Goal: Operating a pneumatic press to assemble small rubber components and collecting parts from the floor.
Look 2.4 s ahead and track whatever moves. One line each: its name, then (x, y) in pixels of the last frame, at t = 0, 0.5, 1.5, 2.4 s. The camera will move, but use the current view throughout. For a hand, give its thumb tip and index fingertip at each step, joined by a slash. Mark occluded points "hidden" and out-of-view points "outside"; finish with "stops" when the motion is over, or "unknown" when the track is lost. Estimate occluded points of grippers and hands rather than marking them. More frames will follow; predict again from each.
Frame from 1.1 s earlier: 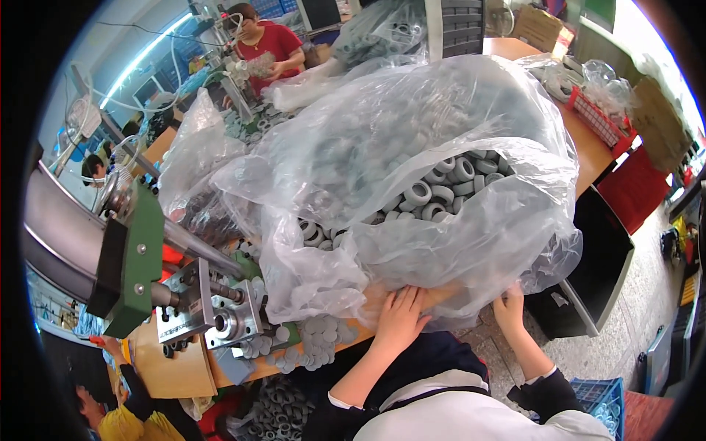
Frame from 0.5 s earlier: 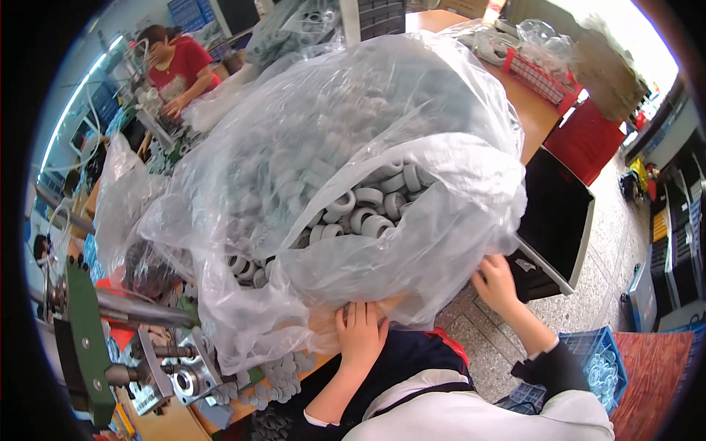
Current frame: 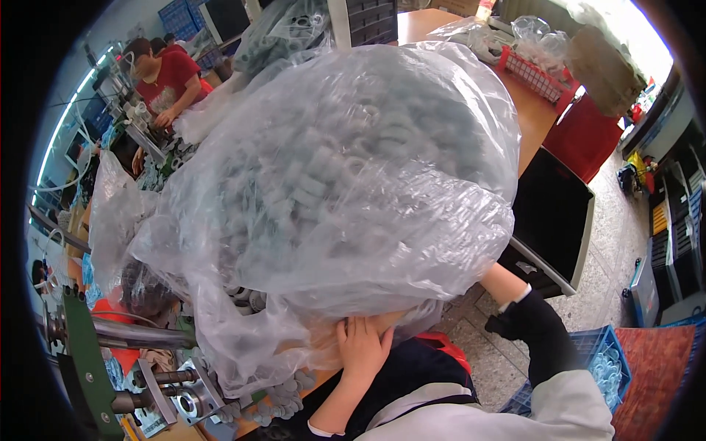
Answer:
large clear plastic bag of gray rubber rings: hidden hidden (332, 210) (328, 182)
left hand: (390, 330)/(368, 314) (393, 323)/(371, 311) (375, 326)/(364, 312) (419, 309)/(423, 271)

